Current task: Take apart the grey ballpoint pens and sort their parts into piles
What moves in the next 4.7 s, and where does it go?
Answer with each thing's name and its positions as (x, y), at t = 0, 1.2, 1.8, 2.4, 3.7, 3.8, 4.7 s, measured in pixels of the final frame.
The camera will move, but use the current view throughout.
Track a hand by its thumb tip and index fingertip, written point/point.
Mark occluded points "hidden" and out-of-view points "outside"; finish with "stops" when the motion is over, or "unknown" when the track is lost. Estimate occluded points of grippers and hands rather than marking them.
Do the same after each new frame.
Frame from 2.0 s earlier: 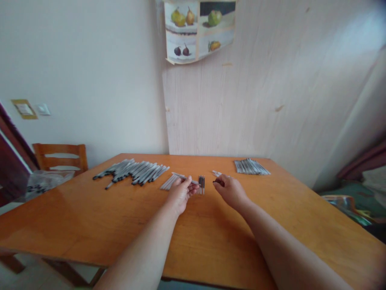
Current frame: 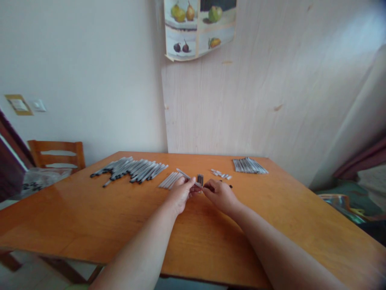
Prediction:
translucent grey pen barrel: (189, 178) (165, 172) (169, 173) (170, 174) (164, 165) (164, 166) (169, 177)
black ink refill: (201, 187) (204, 178) (205, 182) (202, 183) stops
left hand: (197, 178)/(194, 181) (170, 169)/(169, 172) (173, 169)/(172, 173) (175, 170)/(173, 174) (164, 173)/(164, 175) unknown
right hand: (205, 189)/(206, 193) (213, 188)/(214, 191) (211, 189)/(213, 193) (207, 191)/(207, 194) stops

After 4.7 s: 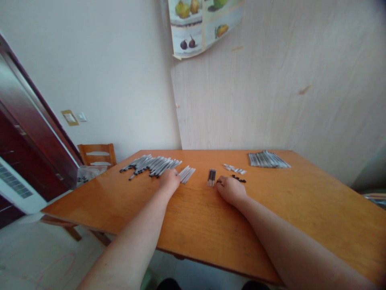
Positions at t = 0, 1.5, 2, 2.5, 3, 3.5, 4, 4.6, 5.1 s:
left hand: (178, 177)/(179, 179) (176, 176)/(177, 177) (177, 173)/(177, 175) (184, 171)/(183, 170) (181, 171)/(182, 170) (180, 173)/(181, 172) (180, 174)/(181, 174) (178, 173)/(179, 174) (161, 168)/(159, 167)

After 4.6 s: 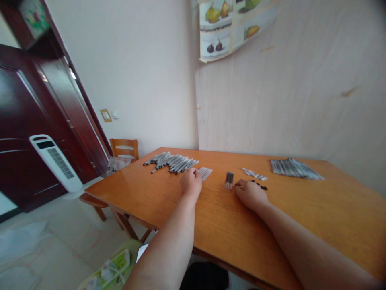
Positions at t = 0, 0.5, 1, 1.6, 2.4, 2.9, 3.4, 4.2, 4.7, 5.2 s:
grey ballpoint pen: hidden hidden hidden hidden hidden (177, 166) (191, 158) (228, 172) (227, 177) (228, 177)
translucent pen cap: hidden hidden hidden hidden hidden hidden (199, 153) (245, 174) (238, 176) (240, 175)
left hand: (197, 172)/(197, 172) (181, 165)/(179, 163) unknown
right hand: (239, 187)/(238, 190) (239, 187)/(238, 190) (238, 187)/(238, 191) (238, 187)/(238, 192) (238, 187)/(237, 191) (238, 187)/(238, 191) (238, 187)/(237, 190) (249, 167)/(245, 173) (238, 173)/(239, 178) (240, 170)/(240, 177)

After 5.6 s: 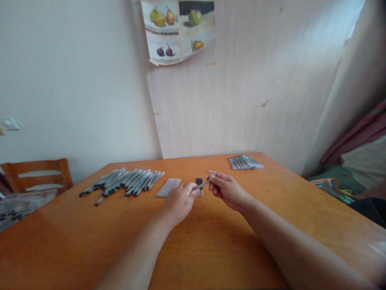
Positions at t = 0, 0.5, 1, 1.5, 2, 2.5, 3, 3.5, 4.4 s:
grey ballpoint pen: (200, 187) (199, 187) (200, 187) (181, 179) (176, 180) (176, 180) (176, 181) (173, 180) (183, 182)
translucent pen cap: (210, 181) (210, 181) (209, 182) (232, 167) (235, 173) (235, 178) (234, 177) stops
left hand: (197, 191)/(198, 193) (198, 191)/(199, 195) (198, 190)/(199, 197) (181, 180)/(184, 185) (177, 180)/(180, 185) (178, 180)/(180, 184) (178, 180)/(180, 184) (174, 183)/(177, 182) (184, 183)/(185, 182)
right hand: (210, 176)/(212, 184) (210, 177)/(211, 184) (210, 178)/(210, 184) (233, 163)/(234, 167) (234, 175)/(236, 177) (235, 180)/(234, 179) (236, 180)/(233, 179) (231, 173)/(229, 174) (193, 198)/(195, 206)

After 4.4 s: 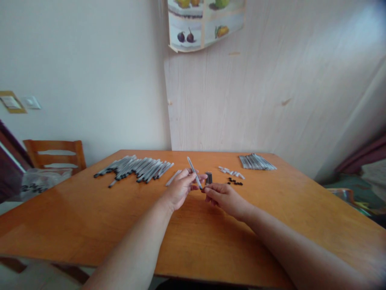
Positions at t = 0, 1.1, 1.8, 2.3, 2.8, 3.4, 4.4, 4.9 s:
grey ballpoint pen: (195, 173) (196, 175) (198, 173) (201, 172) (201, 171) (218, 174) (220, 175) (206, 171)
left hand: (197, 174)/(197, 174) (200, 175)/(199, 177) (206, 178)/(204, 178) (212, 179)/(211, 180) (211, 181)/(210, 181) (218, 188)/(220, 188) (217, 173)/(217, 176) (208, 170)/(209, 171)
right hand: (205, 190)/(206, 198) (208, 191)/(209, 196) (210, 190)/(211, 192) (212, 188)/(212, 190) (217, 186)/(216, 187) (216, 183)/(216, 185) (221, 177)/(221, 185) (216, 182)/(214, 190)

